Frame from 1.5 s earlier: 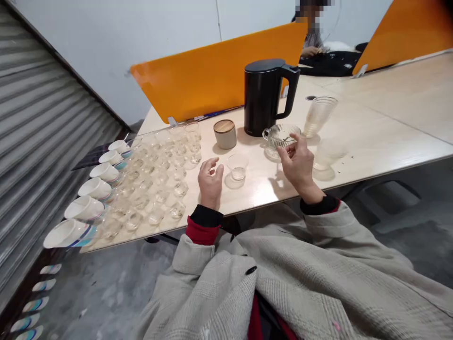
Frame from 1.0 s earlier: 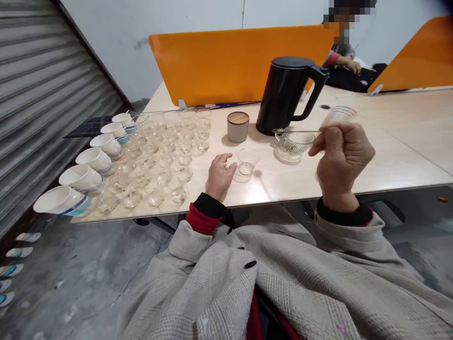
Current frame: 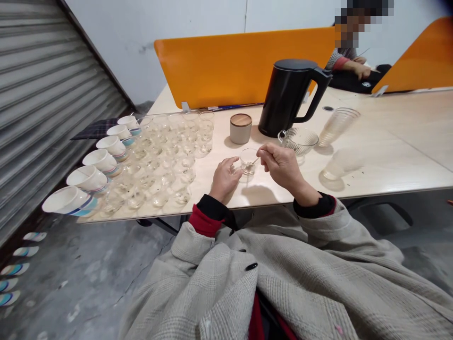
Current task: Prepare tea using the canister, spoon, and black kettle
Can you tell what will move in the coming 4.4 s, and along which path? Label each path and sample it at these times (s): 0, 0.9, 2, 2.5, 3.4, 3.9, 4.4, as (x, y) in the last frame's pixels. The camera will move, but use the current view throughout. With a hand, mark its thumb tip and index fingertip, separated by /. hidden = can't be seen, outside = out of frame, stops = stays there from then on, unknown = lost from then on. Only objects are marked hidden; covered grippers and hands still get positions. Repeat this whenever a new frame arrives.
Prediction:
long gold spoon: (256, 160) (264, 153) (293, 151) stops
right hand: (259, 151)/(260, 160) (283, 139)/(278, 150) (287, 163)/(292, 147) (254, 180)/(261, 162) stops

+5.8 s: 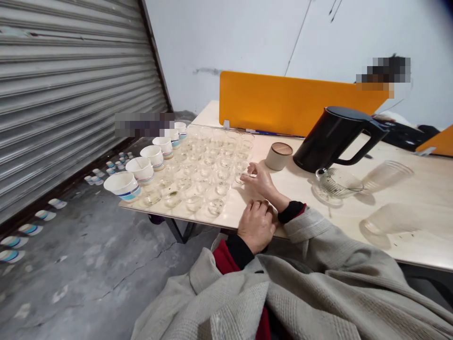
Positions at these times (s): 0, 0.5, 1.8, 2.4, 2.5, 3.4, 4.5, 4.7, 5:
clear plastic cup: hidden hidden (427, 202) (282, 186) (282, 185) (284, 181) stops
beige ceramic tea canister: (277, 160) (277, 160) (277, 160) (277, 160) (277, 160) (275, 157) (283, 211) (283, 211) (280, 208)
round wooden canister lid: (282, 149) (282, 149) (282, 149) (282, 149) (282, 149) (281, 146) (302, 204) (303, 202) (309, 201)
left hand: (277, 222)/(273, 208) (275, 220)/(273, 208) (274, 219)/(273, 207) (275, 221)/(274, 207) (275, 221)/(274, 207) (276, 221)/(274, 208) (292, 226)/(276, 188) (296, 223)/(281, 190) (294, 224)/(279, 191)
right hand: (239, 171)/(244, 167) (301, 198)/(298, 188) (426, 210)/(412, 209) (286, 186)/(281, 190) (286, 187)/(280, 189) (272, 149)/(279, 144) (285, 221)/(289, 186) (283, 214)/(288, 185) (287, 209)/(289, 184)

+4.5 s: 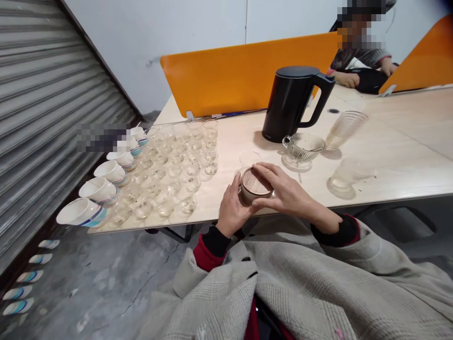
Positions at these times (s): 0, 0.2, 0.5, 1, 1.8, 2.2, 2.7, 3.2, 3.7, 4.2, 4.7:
long gold spoon: (299, 156) (299, 156) (299, 156) (299, 156) (314, 152) (314, 146) (270, 179) (271, 180) (282, 152) (268, 152) (317, 141)
round wooden canister lid: (256, 182) (257, 181) (261, 178) (294, 181) stops
right hand: (251, 202)/(249, 166) (247, 196)/(248, 166) (248, 191)/(248, 165) (281, 187)/(286, 169) (316, 153)/(326, 146) (329, 141)/(322, 145) (285, 178)/(277, 181) (283, 173)/(277, 177) (318, 141)/(308, 147) (287, 148)/(279, 151) (334, 140)/(325, 141)

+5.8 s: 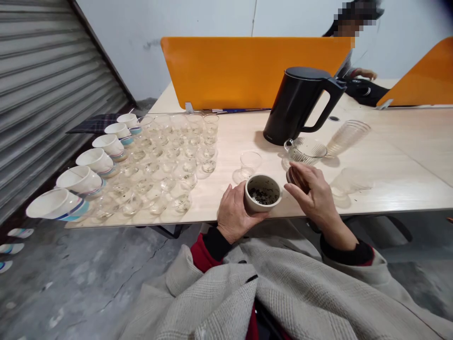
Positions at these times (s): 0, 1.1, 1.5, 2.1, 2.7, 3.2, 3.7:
beige ceramic tea canister: (262, 195) (255, 197) (279, 136) (245, 143) stops
round wooden canister lid: (297, 179) (261, 188) (292, 117) (246, 128) stops
left hand: (271, 214)/(250, 182) (268, 214)/(248, 180) (264, 209)/(251, 182) (262, 208)/(254, 187) (262, 208)/(254, 190) (259, 207)/(254, 191) (257, 206)/(254, 192)
right hand: (282, 186)/(285, 163) (250, 197)/(248, 173) (275, 126)/(279, 103) (237, 136)/(237, 124) (238, 141)/(233, 127) (241, 138)/(241, 117) (326, 88)/(332, 90)

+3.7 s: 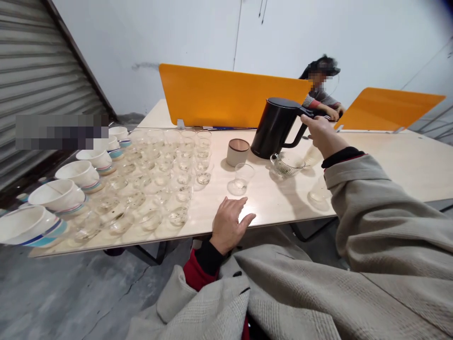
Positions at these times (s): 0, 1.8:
black electric kettle: (275, 128) (334, 157)
left hand: (254, 214)/(249, 200) (270, 216)/(255, 189)
right hand: (301, 114)/(304, 116) (419, 105)/(430, 130)

